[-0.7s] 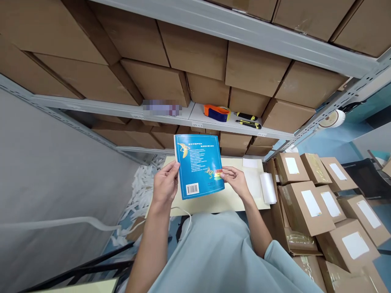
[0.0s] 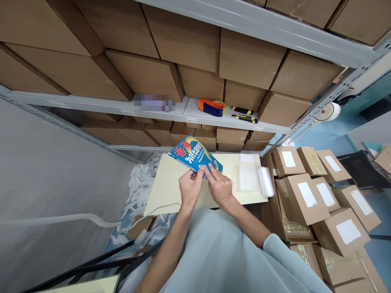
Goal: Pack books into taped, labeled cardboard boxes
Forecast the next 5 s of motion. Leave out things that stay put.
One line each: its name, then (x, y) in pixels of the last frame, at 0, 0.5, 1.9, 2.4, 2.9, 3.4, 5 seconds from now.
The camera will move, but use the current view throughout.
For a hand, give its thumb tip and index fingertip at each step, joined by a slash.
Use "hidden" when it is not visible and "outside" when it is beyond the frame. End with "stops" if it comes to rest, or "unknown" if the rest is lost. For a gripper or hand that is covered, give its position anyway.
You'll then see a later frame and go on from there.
blue paperback book: (195, 155) (197, 169) (198, 166) (200, 166) (196, 166) (197, 162) (200, 157)
left hand: (207, 166)/(206, 169) (182, 166)/(186, 168) (162, 171)/(161, 172) (171, 173)/(171, 174) (198, 173)/(197, 171) (153, 172)/(154, 173) unknown
right hand: (205, 180)/(199, 169) (214, 170)/(209, 163) (231, 163)/(226, 161) (223, 164)/(220, 165) (202, 175)/(198, 165) (232, 165)/(228, 167) (238, 158)/(235, 161)

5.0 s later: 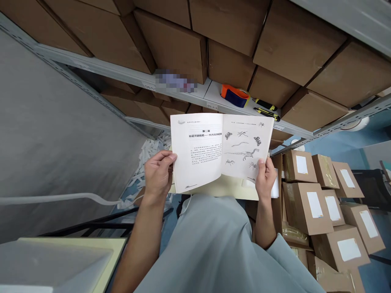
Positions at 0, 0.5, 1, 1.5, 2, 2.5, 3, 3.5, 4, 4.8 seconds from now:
blue paperback book: (221, 149) (216, 152) (218, 154) (231, 155) (231, 148) (225, 166) (194, 170) (183, 157) (183, 153) (185, 150)
roll of white protective wrap: (275, 186) (275, 186) (275, 186) (275, 186) (275, 186) (275, 186) (275, 186) (275, 186) (275, 186) (273, 177)
right hand: (262, 159)/(255, 160) (257, 161)/(249, 161) (261, 163)/(252, 162) (244, 160)/(240, 161) (246, 160)/(241, 157) (239, 164)/(237, 158) (202, 167)/(206, 175) (186, 152)/(188, 160) (198, 157)/(200, 158) (269, 187)/(278, 183)

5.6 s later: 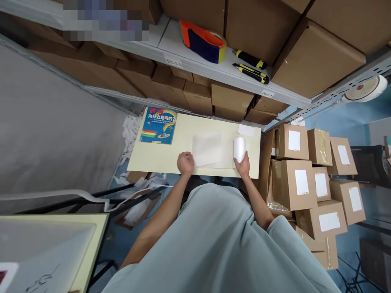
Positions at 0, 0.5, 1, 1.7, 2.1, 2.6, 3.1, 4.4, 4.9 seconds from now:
blue paperback book: (159, 125) (159, 125) (159, 125) (160, 128) (142, 106) (179, 151) (179, 149) (187, 145) (206, 149)
left hand: (194, 154)/(195, 153) (212, 154)/(213, 152) (160, 150)/(157, 151) (145, 133)/(141, 132) (125, 117)/(126, 118) (164, 153)/(163, 155) (162, 154)/(161, 153) (180, 150)/(181, 151) (218, 156)/(221, 155)
right hand: (236, 159)/(247, 152) (235, 158)/(246, 153) (244, 157)/(254, 154) (161, 155)/(159, 147) (159, 156)/(161, 149) (184, 149)/(187, 151) (189, 151)/(189, 149) (172, 160)/(178, 151) (218, 160)/(215, 159)

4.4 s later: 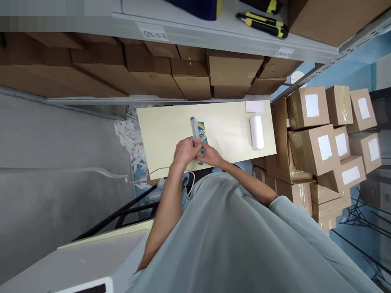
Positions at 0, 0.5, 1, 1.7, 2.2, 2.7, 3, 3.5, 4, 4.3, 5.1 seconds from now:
blue paperback book: (199, 137) (217, 136) (214, 138) stops
yellow and black utility knife: (264, 24) (264, 24) (264, 24) (264, 24) (263, 22) (245, 104) (241, 133) (241, 132) (237, 128) (238, 131) (238, 132)
left hand: (198, 145)/(198, 145) (234, 140)/(236, 138) (234, 142)/(235, 138) (234, 130)/(236, 123) (241, 58)/(244, 44) (222, 126)/(221, 120) (232, 134)/(229, 125) (232, 134)/(230, 123) stops
right hand: (193, 156)/(194, 146) (234, 144)/(230, 143) (254, 136)/(260, 124) (251, 127)/(263, 113) (252, 43)/(258, 13) (245, 111)/(247, 103) (239, 136)/(242, 133) (240, 135)/(243, 128) (238, 133)/(236, 123) (240, 137)/(236, 127) (239, 139)/(236, 128)

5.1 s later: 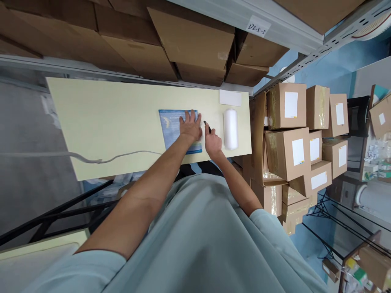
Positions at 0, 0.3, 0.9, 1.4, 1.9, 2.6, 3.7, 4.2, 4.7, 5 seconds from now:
blue paperback book: (180, 132) (180, 132) (180, 132) (180, 132) (182, 132) (183, 132) (84, 109) (74, 117) (113, 148) (119, 147)
yellow and black utility knife: (208, 129) (210, 148) (218, 113) outside outside stops
left hand: (201, 128)/(199, 114) (201, 129)/(199, 115) (189, 77)/(193, 70) outside (163, 139)/(161, 140) unknown
right hand: (208, 137)/(206, 123) (211, 155)/(208, 143) (223, 124)/(221, 115) outside (189, 147)/(181, 143) (193, 148)/(193, 140) (18, 94)/(34, 97) (60, 113)/(72, 114) (116, 157)/(124, 161) (121, 155)/(124, 153)

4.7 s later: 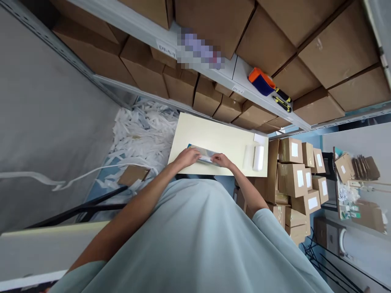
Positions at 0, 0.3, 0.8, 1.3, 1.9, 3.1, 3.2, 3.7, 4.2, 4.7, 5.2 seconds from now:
blue paperback book: (203, 155) (203, 155) (204, 152) (221, 140) (224, 128) (193, 141) (192, 140) (192, 135) (194, 133) stops
left hand: (200, 157)/(201, 159) (198, 157)/(199, 157) (202, 148)/(205, 148) (218, 135)/(222, 137) (218, 128)/(210, 123) (182, 139)/(180, 134) (182, 137)/(179, 132) (179, 139)/(177, 131) (142, 194)/(135, 190) outside unknown
right hand: (210, 159)/(210, 163) (210, 159)/(208, 159) (210, 154)/(207, 154) (224, 140)/(221, 138) (240, 128)/(236, 127) (202, 138)/(205, 141) (200, 137)/(204, 140) (203, 132)/(207, 132) (183, 161)/(184, 145) outside outside

